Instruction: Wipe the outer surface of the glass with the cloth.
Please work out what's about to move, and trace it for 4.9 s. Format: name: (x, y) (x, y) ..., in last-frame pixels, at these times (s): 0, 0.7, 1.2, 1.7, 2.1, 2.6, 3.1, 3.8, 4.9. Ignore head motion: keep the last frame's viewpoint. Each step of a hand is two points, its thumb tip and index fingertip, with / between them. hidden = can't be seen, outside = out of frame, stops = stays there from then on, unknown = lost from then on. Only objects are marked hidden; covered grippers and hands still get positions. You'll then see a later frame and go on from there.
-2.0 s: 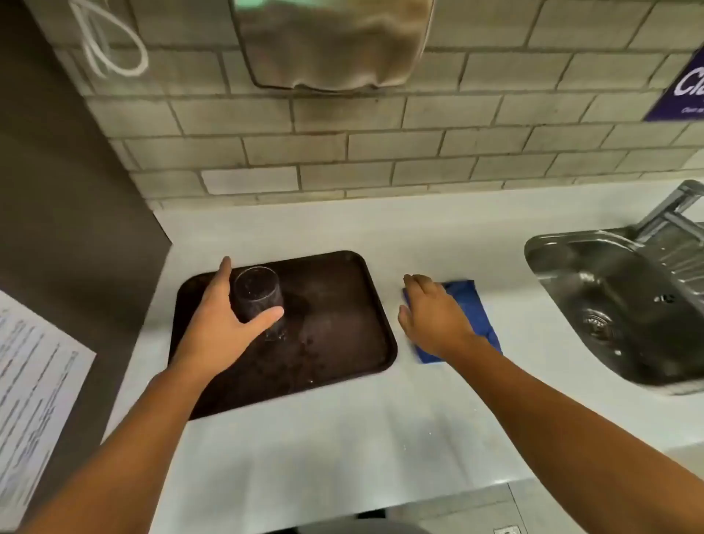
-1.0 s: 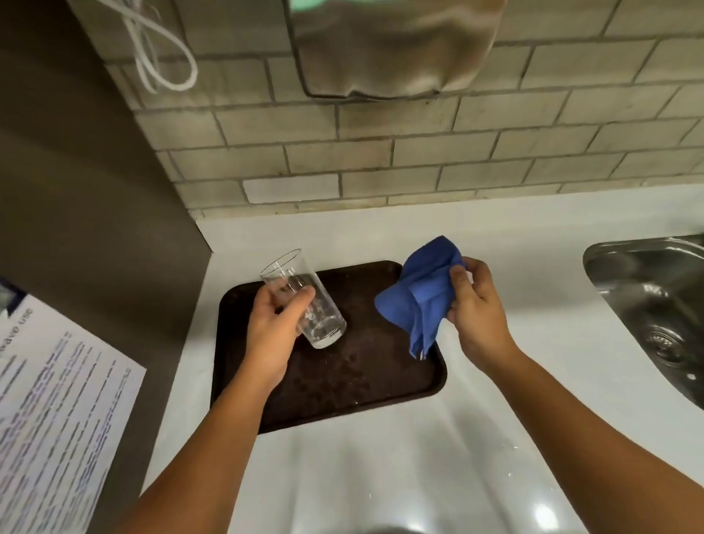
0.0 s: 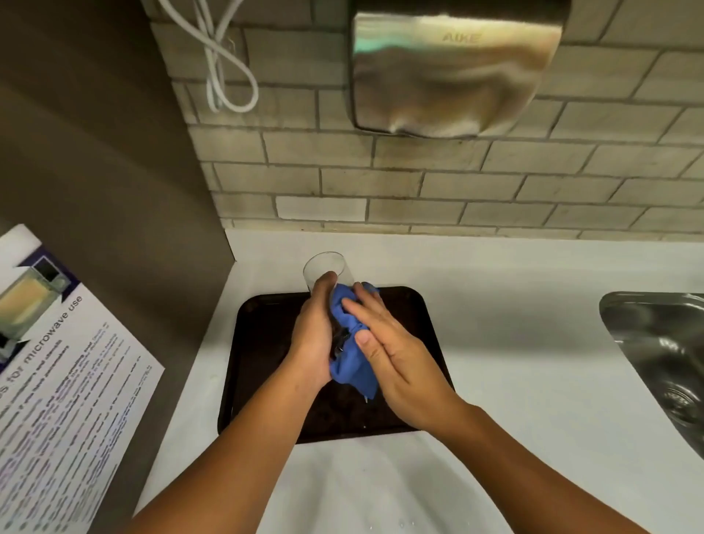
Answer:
clear drinking glass: (331, 297) (334, 301) (347, 317) (343, 320) (339, 315) (342, 311) (334, 301) (348, 318) (336, 316)
blue cloth: (352, 341) (369, 342) (367, 302) (361, 316) (360, 316) (371, 329) (357, 353) (370, 319) (354, 303)
left hand: (336, 275)/(366, 297) (338, 272)/(335, 284) (339, 284)/(367, 296) (343, 289)/(367, 297) (338, 282)/(364, 294) (342, 279)/(359, 291) (327, 265)/(339, 283) (357, 285)/(372, 292) (361, 300)/(348, 289)
right hand: (362, 334)/(349, 299) (383, 309)/(362, 301) (372, 305)/(351, 277) (354, 333)/(334, 297) (371, 349)/(340, 301) (375, 294)/(362, 271) (374, 313)/(358, 291) (378, 307)/(365, 281) (366, 324)/(352, 283)

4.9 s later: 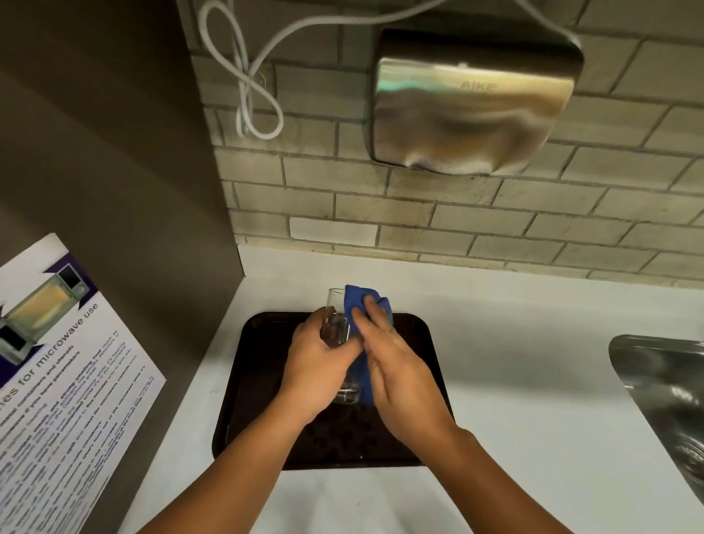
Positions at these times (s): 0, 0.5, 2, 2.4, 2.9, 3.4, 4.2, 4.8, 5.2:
clear drinking glass: (341, 341) (342, 332) (356, 353) (357, 347) (359, 352) (356, 333) (354, 323) (344, 318) (347, 322)
blue cloth: (360, 330) (359, 373) (372, 326) (371, 327) (379, 343) (379, 330) (371, 364) (363, 387) (371, 349)
left hand: (366, 326)/(354, 315) (341, 303)/(360, 318) (355, 314)/(375, 327) (367, 321)/(364, 306) (369, 323)/(361, 312) (367, 308)/(355, 298) (361, 294)/(346, 284) (349, 294)/(322, 286) (360, 294)/(341, 299)
right hand: (370, 351)/(359, 309) (372, 349)/(357, 316) (378, 339)/(362, 302) (379, 344)/(363, 297) (387, 334)/(380, 293) (387, 327)/(377, 294) (382, 333)/(373, 302) (379, 344)/(375, 311) (376, 333)/(371, 301)

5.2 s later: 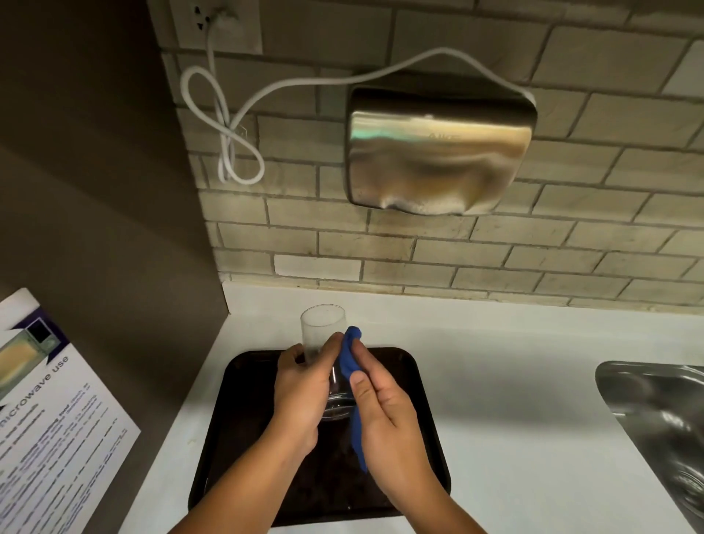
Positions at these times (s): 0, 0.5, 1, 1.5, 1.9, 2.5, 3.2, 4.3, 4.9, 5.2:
clear drinking glass: (330, 362) (327, 355) (338, 358) (315, 346) (316, 356) (341, 377) (344, 381) (332, 363) (344, 367) (347, 365)
blue cloth: (353, 391) (352, 418) (341, 448) (336, 452) (350, 421) (367, 357) (367, 382) (350, 384) (364, 394) (368, 393)
left hand: (342, 334)/(324, 339) (331, 330)/(328, 343) (337, 341)/(323, 331) (323, 331)/(297, 317) (319, 338)/(291, 331) (349, 356)/(351, 351) (351, 347)/(359, 359) (328, 330)/(355, 348) (333, 333)/(353, 348) (345, 324)/(353, 343)
right hand: (358, 374)/(352, 341) (361, 371)/(352, 343) (361, 376)/(335, 369) (368, 371)/(326, 377) (366, 380)/(349, 362) (369, 362)/(351, 331) (373, 365)/(369, 334) (350, 347)/(349, 314) (373, 345)/(364, 321) (371, 346)/(367, 320)

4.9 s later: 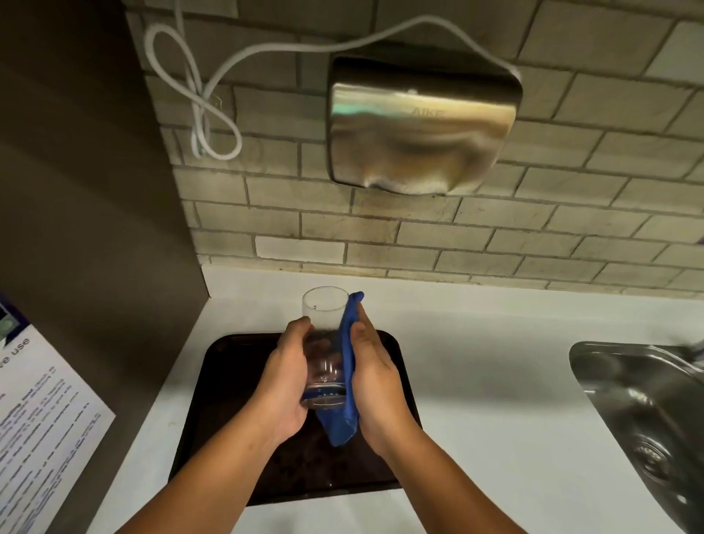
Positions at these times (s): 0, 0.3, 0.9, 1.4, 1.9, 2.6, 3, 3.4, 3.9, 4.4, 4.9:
clear drinking glass: (326, 348) (328, 345) (325, 354) (333, 338) (306, 335) (315, 353) (325, 344) (315, 340) (320, 340) (335, 353) (327, 343)
blue cloth: (345, 374) (349, 373) (347, 362) (326, 423) (332, 391) (334, 369) (335, 390) (330, 377) (336, 376) (348, 384) (341, 370)
left hand: (314, 314)/(335, 330) (326, 305)/(334, 324) (327, 312)/(343, 333) (342, 312)/(339, 316) (295, 303)/(322, 321) (325, 318)/(329, 334) (319, 315)/(332, 333) (313, 315)/(320, 333) (331, 312)/(341, 335) (317, 320)/(336, 336) (344, 322)/(342, 333)
right hand: (354, 325)/(346, 302) (353, 327)/(349, 301) (357, 321)/(349, 303) (343, 348)/(312, 352) (342, 348)/(327, 329) (332, 345)/(335, 313) (348, 326)/(325, 330) (336, 329)/(333, 304) (342, 329)/(337, 311) (356, 328)/(320, 339) (349, 325)/(338, 318)

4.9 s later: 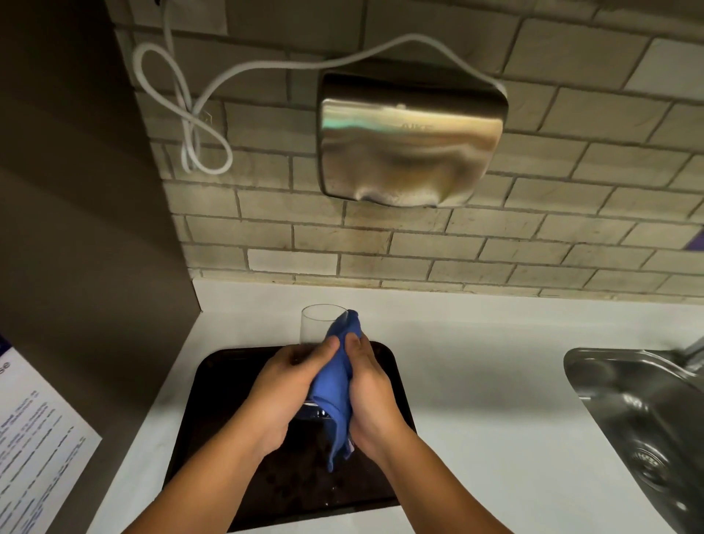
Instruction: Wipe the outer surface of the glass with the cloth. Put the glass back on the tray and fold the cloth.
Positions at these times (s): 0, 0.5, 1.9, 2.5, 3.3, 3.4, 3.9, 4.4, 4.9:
clear drinking glass: (320, 359) (316, 347) (316, 345) (314, 379) (304, 389) stops
blue cloth: (336, 385) (323, 402) (343, 401) (336, 379) (360, 361) (363, 350) (375, 324) (387, 348) (470, 447)
left hand: (337, 336)/(336, 347) (299, 329)/(317, 343) (323, 328)/(331, 333) (326, 351)/(322, 352) (319, 373)/(283, 332) (309, 343)/(299, 316) (347, 297)/(325, 314) (361, 296)/(355, 308) (425, 407)/(426, 413)
right hand: (343, 338)/(332, 332) (329, 338)/(323, 330) (352, 340)/(324, 347) (340, 333)/(333, 309) (382, 328)/(364, 323) (387, 318)/(371, 309) (415, 272)/(387, 278) (457, 317)/(454, 314) (513, 406)/(509, 406)

